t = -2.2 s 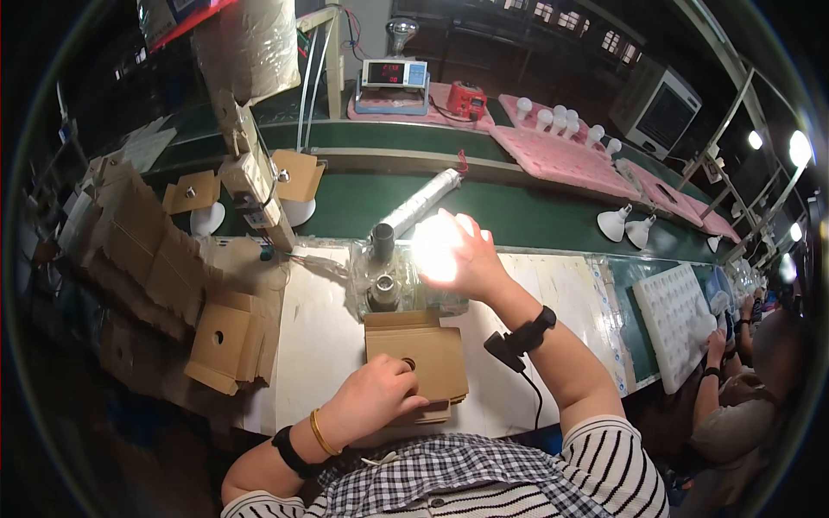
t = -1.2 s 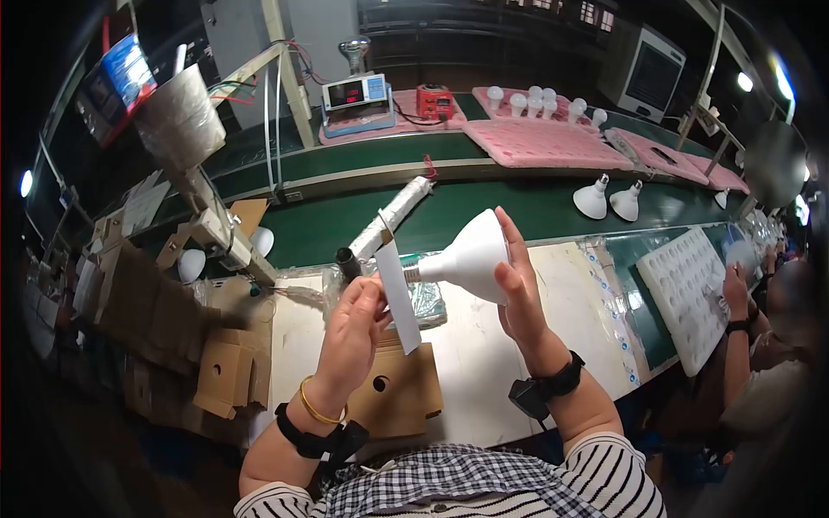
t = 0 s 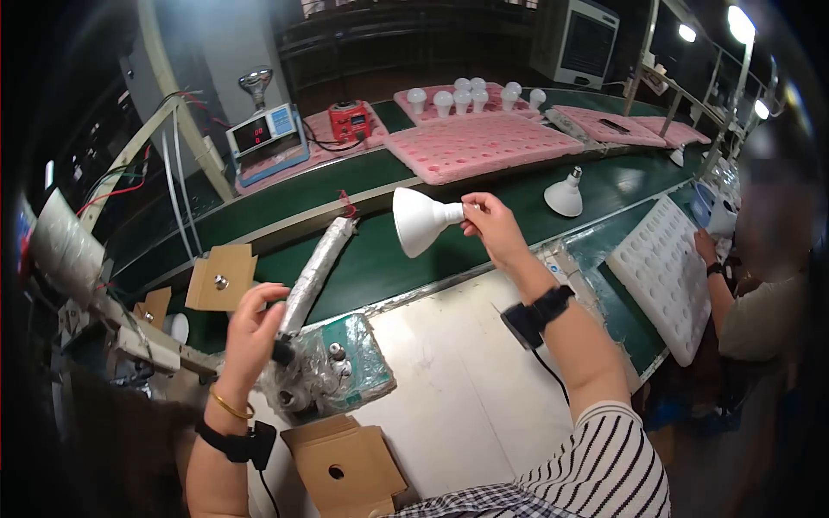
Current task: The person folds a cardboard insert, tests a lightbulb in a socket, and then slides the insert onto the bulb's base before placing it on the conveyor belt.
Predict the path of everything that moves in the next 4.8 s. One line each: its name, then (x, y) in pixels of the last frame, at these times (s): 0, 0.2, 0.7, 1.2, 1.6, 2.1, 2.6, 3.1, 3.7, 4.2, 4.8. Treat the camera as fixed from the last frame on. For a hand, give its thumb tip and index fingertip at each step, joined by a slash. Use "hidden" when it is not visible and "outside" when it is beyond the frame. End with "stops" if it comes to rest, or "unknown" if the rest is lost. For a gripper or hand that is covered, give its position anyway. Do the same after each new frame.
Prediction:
white reflector lightbulb: (151, 371) (119, 387) stops
white reflector lightbulb: (422, 219) (319, 337) (295, 394) (304, 360) (307, 353) (314, 348) (373, 376) (338, 290) (243, 304) (212, 322) (212, 322)
white reflector lightbulb: (563, 196) (563, 196) (563, 196) (563, 196) (563, 196) (563, 196) (563, 196) (563, 196) (451, 228) (273, 475) (259, 414)
cardboard insert with hole: (342, 469) (342, 469) (342, 469) (341, 467) (338, 467) (335, 470) (271, 410) (278, 285) (218, 279) (164, 325) (164, 325)
left hand: (281, 310)/(283, 293) (342, 383)/(328, 338) (330, 440)/(311, 408) outside/(337, 498) outside/(339, 499) (346, 510)/(340, 503) (250, 444)/(259, 436) (276, 302)/(278, 292) (224, 278)/(221, 266) (349, 443)/(334, 401) (337, 508)/(321, 491)
right hand: (463, 210)/(460, 205) (390, 309)/(373, 274) (320, 424)/(275, 361) (314, 387)/(290, 338) (311, 386)/(291, 338) (313, 386)/(288, 331) (395, 405)/(395, 296) (392, 291)/(391, 243) (471, 208)/(469, 199) (325, 478)/(272, 388) (316, 388)/(287, 337)

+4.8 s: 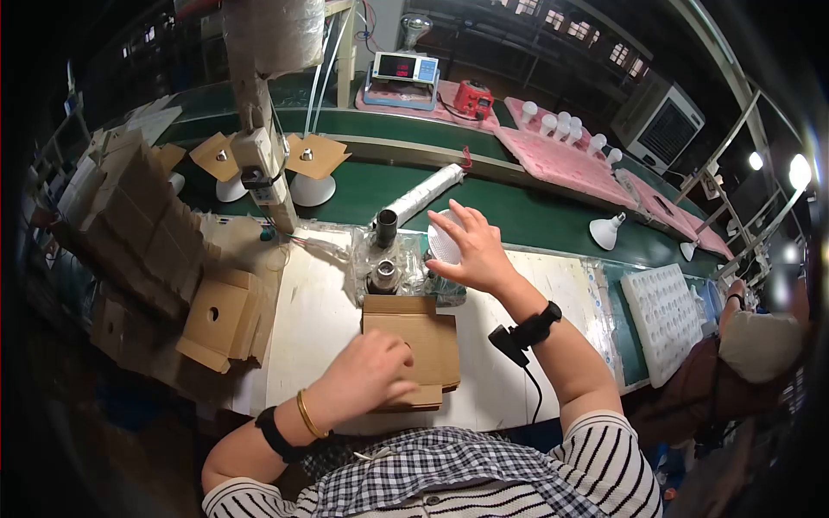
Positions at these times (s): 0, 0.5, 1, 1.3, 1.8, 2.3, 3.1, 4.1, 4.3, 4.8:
white reflector lightbulb: (448, 240) (440, 237) (442, 239) (499, 240) (501, 238) (369, 169) (306, 188) stops
white reflector lightbulb: (605, 231) (605, 231) (605, 231) (605, 231) (605, 231) (605, 231) (462, 274) (440, 234) stops
cardboard insert with hole: (409, 350) (408, 352) (414, 338) (383, 253) (413, 232) (351, 144) (301, 155) stops
cardboard insert with hole: hidden hidden hidden (406, 355) (406, 355) (406, 355) (406, 355) (407, 352) (408, 351) (419, 326)
left hand: (409, 382)/(401, 360) (409, 390)/(401, 376) (412, 376)/(409, 366) (402, 290)/(408, 284) (451, 212)/(464, 207) (377, 148)/(380, 145) (474, 307)/(475, 264) (407, 392)/(398, 378) (405, 388)/(399, 379) (410, 358)/(404, 352)
right hand: (433, 267)/(433, 215) (423, 265)/(421, 214) (429, 263)/(428, 212) (524, 238)/(520, 197) (558, 232)/(539, 199) (563, 199)/(572, 185) (508, 299)/(496, 216) (426, 261)/(431, 225) (425, 263)/(425, 211) (429, 260)/(431, 211)

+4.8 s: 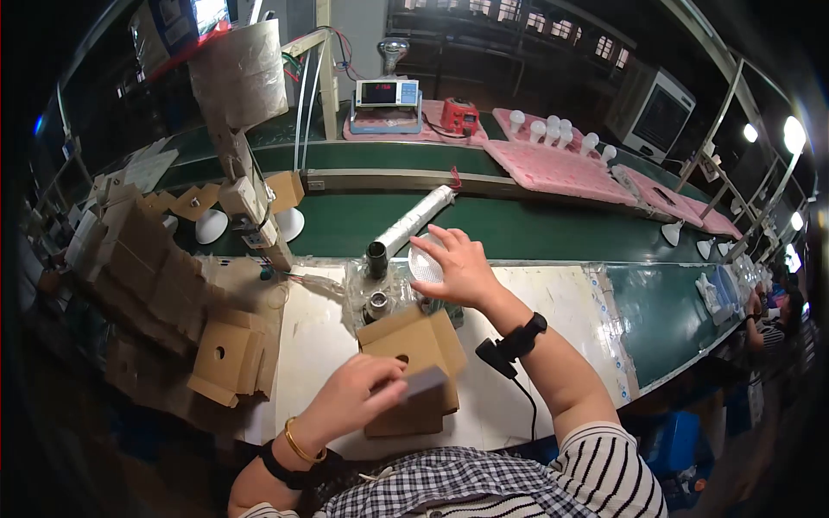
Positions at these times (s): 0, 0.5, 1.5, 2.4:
white reflector lightbulb: (429, 260) (491, 277) (351, 221) (296, 245)
cardboard insert with hole: (411, 355) (413, 286) (337, 192) (291, 212)
left hand: (400, 387)/(394, 382) (382, 295)/(398, 297) (344, 194)/(346, 190) (299, 402)/(292, 413)
right hand: (418, 289)/(416, 240) (536, 280)/(514, 231) (499, 286)/(505, 269) (501, 286)/(499, 268)

